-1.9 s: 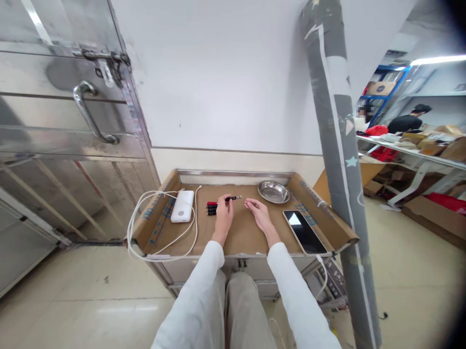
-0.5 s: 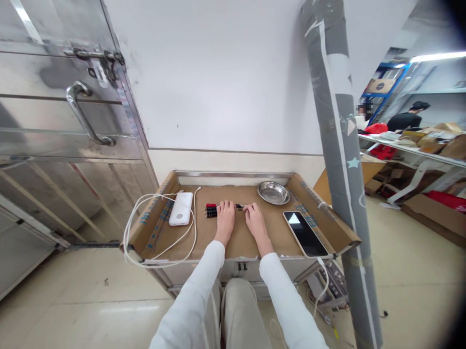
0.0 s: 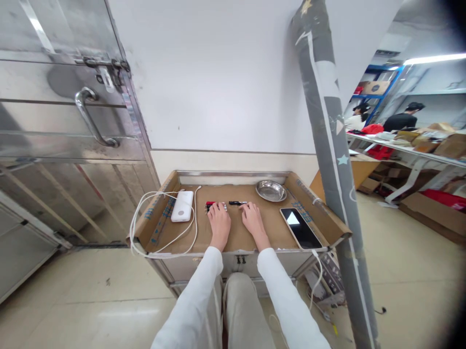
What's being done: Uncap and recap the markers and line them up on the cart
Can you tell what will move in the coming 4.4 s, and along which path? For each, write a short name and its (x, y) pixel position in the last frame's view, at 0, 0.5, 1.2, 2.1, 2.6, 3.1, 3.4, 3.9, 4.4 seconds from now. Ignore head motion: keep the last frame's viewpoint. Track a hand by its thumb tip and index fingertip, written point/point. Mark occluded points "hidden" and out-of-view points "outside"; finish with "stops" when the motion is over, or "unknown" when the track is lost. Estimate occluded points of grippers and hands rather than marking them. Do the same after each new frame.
black-capped marker: (216, 212) (218, 212) (237, 210) (236, 206) (236, 208) (232, 209) (231, 210) (225, 207) (237, 209)
left hand: (222, 211)/(222, 207) (221, 213)/(220, 209) (237, 211)/(236, 210) (228, 205)/(228, 200) (225, 204)/(226, 200) (224, 204)/(225, 201) (223, 204)/(225, 202) (220, 204)/(222, 201) (231, 209)/(236, 209)
right hand: (246, 212)/(239, 210) (241, 213)/(232, 208) (241, 213)/(236, 209) (242, 211)/(238, 209) (241, 211)/(238, 211) (237, 214)/(236, 214) (236, 214)/(237, 215) (243, 209)/(241, 210) (244, 208)/(242, 207)

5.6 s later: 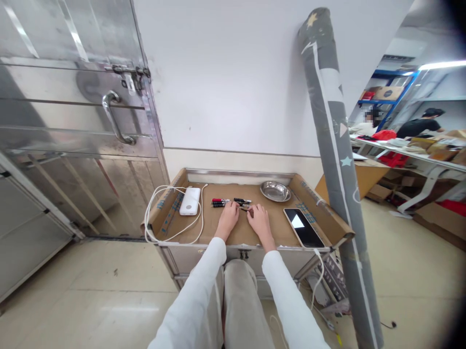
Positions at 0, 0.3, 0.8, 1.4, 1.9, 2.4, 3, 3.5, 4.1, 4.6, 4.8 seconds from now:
black-capped marker: (220, 207) (220, 207) (220, 207) (220, 207) (220, 207) (220, 207) (224, 206) (241, 205) stops
left hand: (237, 209)/(240, 207) (241, 209)/(242, 208) (240, 207)/(241, 207) (242, 207)/(243, 208) (238, 206)/(239, 207) (237, 205)/(238, 207) (224, 207)/(224, 204) (242, 209)/(242, 207) (234, 203)/(238, 198) stops
right hand: (251, 212)/(250, 212) (252, 211)/(251, 210) (252, 209)/(250, 208) (252, 208)/(249, 207) (252, 209)/(249, 208) (252, 209)/(249, 207) (247, 211)/(242, 208) (247, 210)/(240, 204) (247, 210)/(242, 203) (246, 209)/(243, 207) (246, 209)/(242, 207)

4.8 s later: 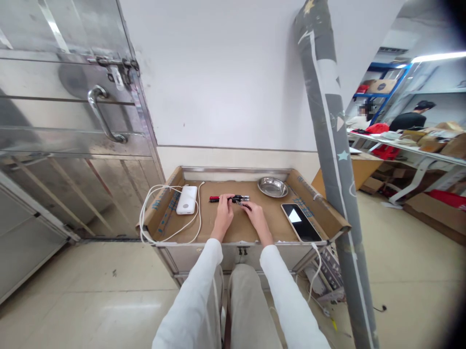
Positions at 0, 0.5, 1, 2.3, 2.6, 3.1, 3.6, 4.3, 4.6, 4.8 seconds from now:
left hand: (230, 200)/(234, 197) (228, 199)/(231, 196) (229, 200)/(231, 197) (238, 209)/(241, 207) (237, 207)/(239, 208) (239, 209)/(242, 208) (241, 209)/(243, 210) (235, 207)/(235, 206) (230, 205)/(230, 203) (222, 206)/(220, 199)

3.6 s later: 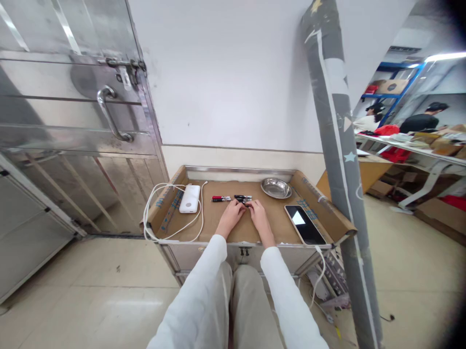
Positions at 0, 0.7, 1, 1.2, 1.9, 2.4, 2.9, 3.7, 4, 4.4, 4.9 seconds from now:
black-capped marker: (221, 201) (221, 201) (221, 201) (222, 200) (227, 201) (242, 204) (241, 203) (243, 205) stops
left hand: (243, 210)/(245, 210) (237, 207)/(237, 207) (232, 205)/(232, 203) (224, 206)/(222, 198) (230, 202)/(228, 202) (244, 206)/(244, 200) (233, 200)/(237, 195) (239, 203)/(241, 203) (239, 208)/(241, 210) (242, 217)/(250, 215) (244, 213)/(247, 215)

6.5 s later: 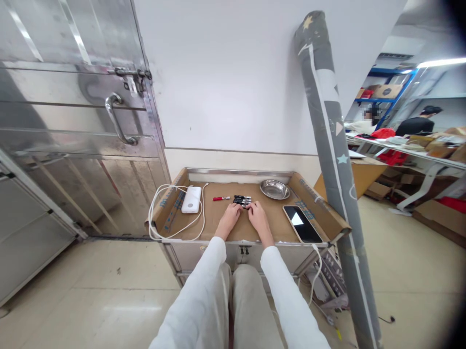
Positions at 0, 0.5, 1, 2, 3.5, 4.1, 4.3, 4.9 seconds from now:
red-capped marker: (221, 199) (221, 199) (221, 199) (222, 198) (240, 204) stops
left hand: (239, 211)/(243, 212) (237, 212)/(241, 211) (237, 208)/(239, 209) (223, 205)/(222, 199) (242, 205)/(240, 198) (232, 200)/(233, 197) (236, 203)/(238, 201) (239, 210)/(241, 211)

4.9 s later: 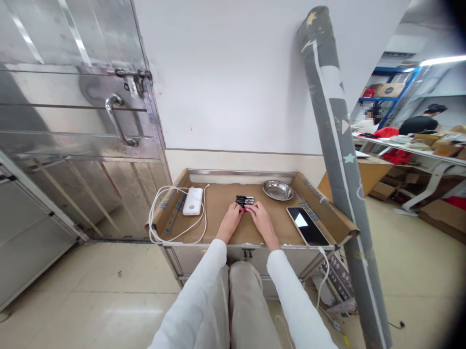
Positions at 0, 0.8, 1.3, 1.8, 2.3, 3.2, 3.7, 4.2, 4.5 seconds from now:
left hand: (242, 212)/(244, 213) (240, 212)/(241, 211) (228, 208)/(231, 206) (230, 208)/(228, 200) (228, 205)/(230, 198) (241, 212)/(241, 212) (238, 204)/(238, 203) (240, 206)/(242, 205) (245, 213)/(246, 209)
right hand: (249, 209)/(244, 207) (251, 210)/(246, 212) (259, 209)/(257, 207) (257, 209)/(256, 208) (256, 208)/(256, 208) (250, 212)/(249, 211) (247, 204)/(245, 203) (246, 207)/(243, 207) (252, 204)/(249, 203)

